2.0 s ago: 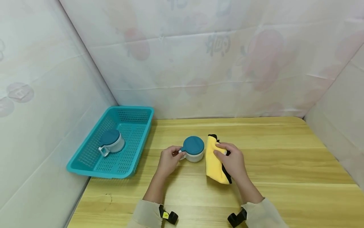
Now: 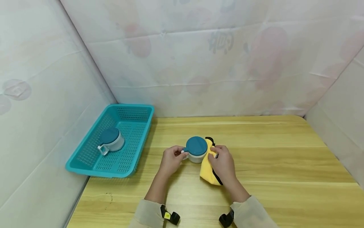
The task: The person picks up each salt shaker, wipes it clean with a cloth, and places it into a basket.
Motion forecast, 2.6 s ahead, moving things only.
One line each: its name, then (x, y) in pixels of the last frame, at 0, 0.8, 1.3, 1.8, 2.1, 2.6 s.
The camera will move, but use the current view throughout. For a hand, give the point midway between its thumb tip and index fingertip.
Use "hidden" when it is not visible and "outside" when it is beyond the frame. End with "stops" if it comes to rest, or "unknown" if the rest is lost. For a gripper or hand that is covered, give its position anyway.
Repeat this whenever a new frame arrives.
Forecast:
yellow cloth with black trim: (209, 163) (212, 163) (212, 158) (211, 163) (212, 164) (213, 154)
right hand: (215, 153) (217, 151) (216, 146) (215, 152) (214, 152) (216, 144)

